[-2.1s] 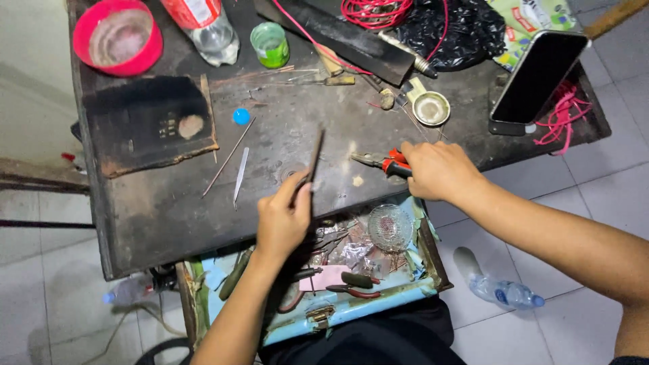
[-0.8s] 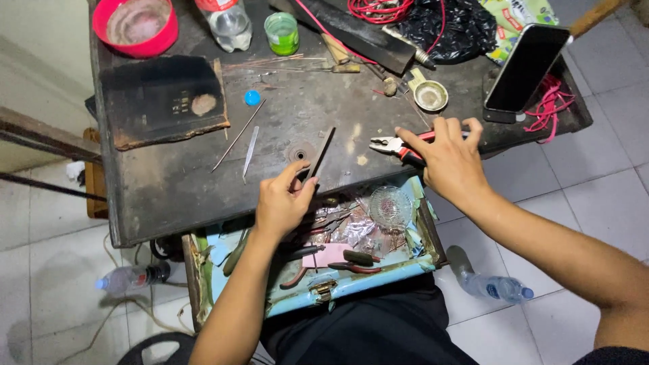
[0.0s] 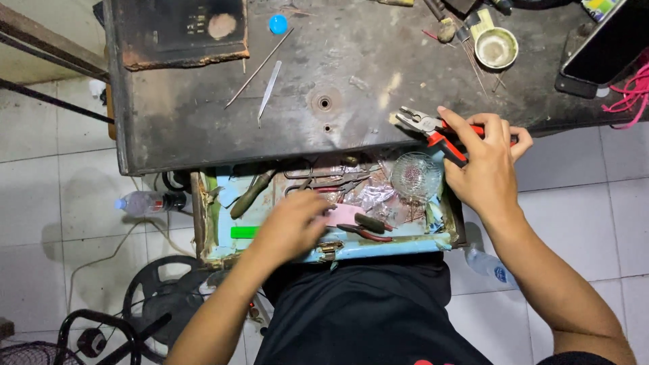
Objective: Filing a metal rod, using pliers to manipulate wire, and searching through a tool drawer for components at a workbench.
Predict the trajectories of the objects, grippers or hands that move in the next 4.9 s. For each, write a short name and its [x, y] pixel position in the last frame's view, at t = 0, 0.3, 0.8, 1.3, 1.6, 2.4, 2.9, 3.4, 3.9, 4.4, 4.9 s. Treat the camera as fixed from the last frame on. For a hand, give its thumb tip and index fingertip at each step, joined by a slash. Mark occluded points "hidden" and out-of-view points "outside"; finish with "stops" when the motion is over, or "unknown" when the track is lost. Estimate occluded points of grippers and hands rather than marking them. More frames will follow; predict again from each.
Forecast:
thin metal file: [298, 186] [284, 209] stops
orange and black combination pliers: [442, 133] [435, 142] [432, 143] [433, 163] [410, 168] [526, 57] [552, 56] [529, 86] stops
short olive-green tool handle: [370, 223] [372, 227] [391, 112] [360, 113] [369, 131] [314, 107] [320, 109] [316, 107] [329, 122] [291, 201] [311, 231]
left hand: [326, 221]/[329, 207] [365, 230]/[361, 219] [385, 138]/[395, 119] [357, 127]/[358, 103] [355, 142]/[364, 134] [316, 118]/[309, 96] [321, 120]/[314, 100] [317, 118]/[310, 97] [327, 128]/[328, 115] [288, 210]/[290, 198] [306, 241]/[306, 228]
right hand: [454, 156]/[443, 114] [441, 166]/[437, 127] [434, 165]/[434, 131] [428, 182]/[434, 143] [408, 188]/[412, 151] [496, 69]/[543, 47] [516, 64]/[607, 39] [505, 78]/[587, 60] [493, 141]/[532, 135] [454, 177]/[469, 161] [430, 177]/[451, 157]

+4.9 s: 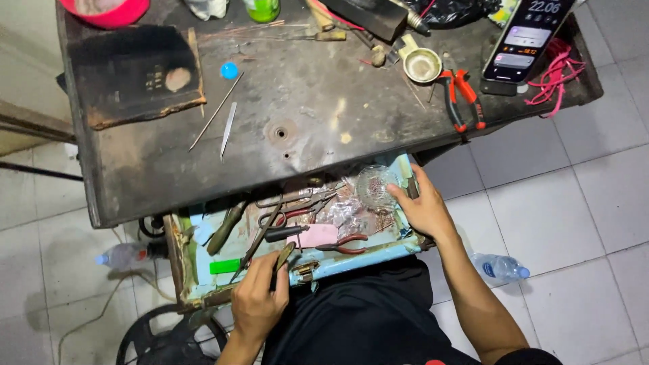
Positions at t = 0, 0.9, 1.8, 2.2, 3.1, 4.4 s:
short olive-green tool handle: [284, 254] [280, 306] [268, 283] [269, 256] [271, 206] [260, 182]
pink paper sheet: [315, 236] [315, 236] [334, 245] [313, 184] [326, 198] [331, 182]
light blue lined tool drawer: [299, 228] [309, 253] [305, 246] stops
left hand: [282, 265]/[280, 253] [280, 318]/[279, 302] [283, 278]/[277, 271] [304, 199]/[310, 196] [275, 209]/[275, 193] [259, 197]/[270, 188]
right hand: [391, 186]/[409, 165] [409, 238]/[435, 203] [356, 249]/[353, 243] [319, 209]/[331, 190] [343, 190]/[348, 194] [325, 206]/[340, 159]

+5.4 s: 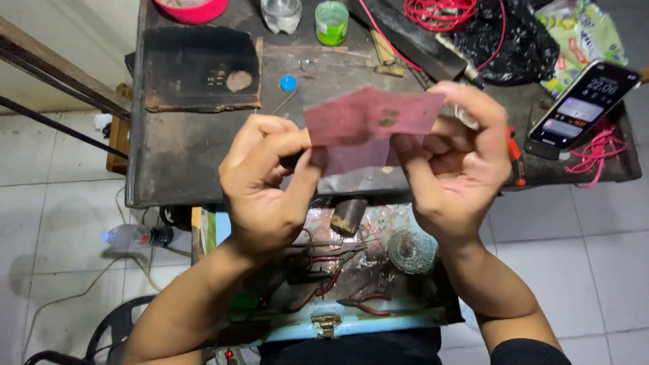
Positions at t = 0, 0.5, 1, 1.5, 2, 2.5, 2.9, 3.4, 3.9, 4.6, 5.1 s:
short olive-green tool handle: [292, 159] [187, 215] [200, 258] [207, 274] [212, 276] [214, 274] [212, 275] [213, 276] [292, 258] [351, 213] [335, 209]
pink paper sheet: [370, 124] [399, 220] [411, 197] stops
light blue lined tool drawer: [324, 269] [324, 269] [321, 262] [322, 267] [325, 261] [320, 249] [319, 250] [323, 278] [322, 281] [328, 237] [371, 216]
left hand: [318, 149]/[320, 142] [191, 222]/[168, 197] [204, 261]/[204, 252] [212, 277]/[212, 265] [215, 280]/[215, 268] [217, 280]/[217, 266] [215, 280]/[215, 267] [219, 283]/[217, 268] [285, 263]/[290, 252] [340, 217]/[344, 208] [329, 217]/[334, 204]
right hand: [399, 134]/[443, 95] [415, 223]/[422, 205] [437, 223]/[437, 220] [436, 238]/[435, 232] [430, 252]/[429, 246] [428, 252]/[427, 242] [425, 253]/[421, 246] [431, 253]/[431, 243] [432, 230]/[432, 222] [438, 207]/[439, 204] [468, 185]/[482, 178]

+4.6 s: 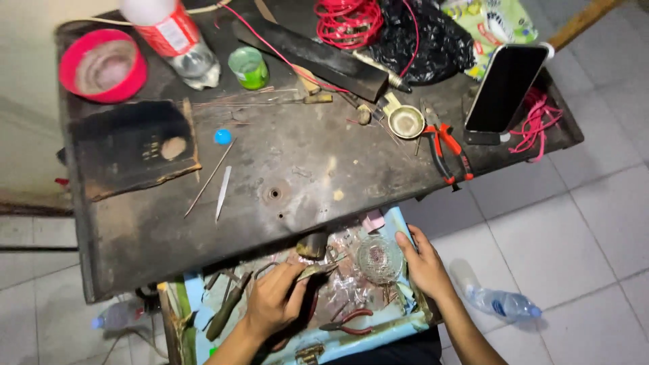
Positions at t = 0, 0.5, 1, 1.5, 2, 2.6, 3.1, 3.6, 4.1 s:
short olive-green tool handle: [312, 272] [292, 276] [285, 275] [288, 274] [287, 270] [290, 268] [289, 278] [276, 272] [282, 266]
pink paper sheet: hidden hidden hidden hidden [424, 78] [424, 78] [417, 81] [421, 75] [376, 158]
light blue lined tool drawer: [299, 297] [302, 310] stops
black plastic bag: [424, 43] [424, 43] [425, 26] [434, 27] [426, 5] outside [391, 58] stops
left hand: [302, 278]/[305, 268] [288, 286]/[290, 271] [286, 279]/[292, 265] [291, 275]/[293, 264] [288, 273]/[293, 259] [290, 276]/[294, 262] [288, 286]/[290, 271] [269, 277]/[272, 260] [280, 275]/[277, 259]
right hand: [402, 234]/[407, 226] [417, 215]/[428, 205] [375, 37]/[439, 21] [385, 47]/[415, 25] [375, 23]/[387, 6] outside [423, 81]/[461, 44] [420, 79]/[469, 59] [388, 167]/[400, 146]

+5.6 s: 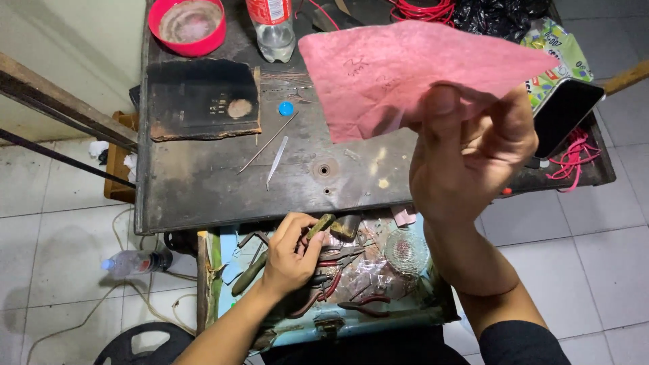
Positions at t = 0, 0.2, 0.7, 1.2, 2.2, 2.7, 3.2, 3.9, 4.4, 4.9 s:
short olive-green tool handle: [319, 226] [314, 227] [315, 227] [328, 220] [367, 163] [381, 160] [388, 163] [381, 161] [380, 144] [389, 158]
pink paper sheet: [411, 79] [370, 134] [358, 265] [355, 264] [355, 266] [354, 268] [353, 267] [356, 265] [361, 260] [361, 260]
left hand: [320, 233]/[318, 225] [314, 234]/[310, 223] [312, 233]/[311, 223] [324, 226]/[324, 215] [359, 171]/[361, 163] [366, 165]/[366, 165] [378, 172]/[374, 172] [373, 171]/[367, 171] [371, 152]/[367, 154] [378, 168]/[373, 168]
right hand: [443, 98]/[508, 88] [402, 143]/[424, 127] [369, 258]/[371, 237] [355, 238]/[360, 217] [357, 233]/[355, 230] [352, 238]/[352, 236] [351, 242]/[351, 241] [352, 245]/[353, 243] [392, 201]/[392, 201] [404, 159]/[406, 157]

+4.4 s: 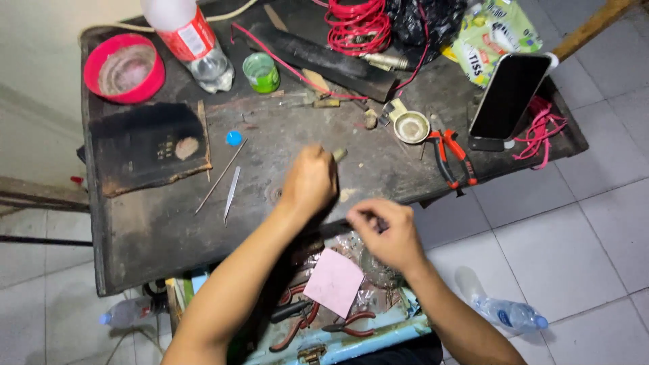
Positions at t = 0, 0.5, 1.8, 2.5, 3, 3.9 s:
short olive-green tool handle: [338, 155] [350, 168] [349, 186] [358, 188] [360, 188] [330, 185]
left hand: [329, 165]/[327, 168] [339, 180]/[335, 181] [339, 196]/[336, 194] [345, 194]/[343, 195] [348, 181]/[345, 186] [330, 196]/[323, 195]
right hand: [351, 216]/[351, 216] [366, 166]/[367, 163] [385, 187]/[384, 181] [392, 184]/[392, 183] [385, 189]/[385, 185] [378, 191]/[376, 187]

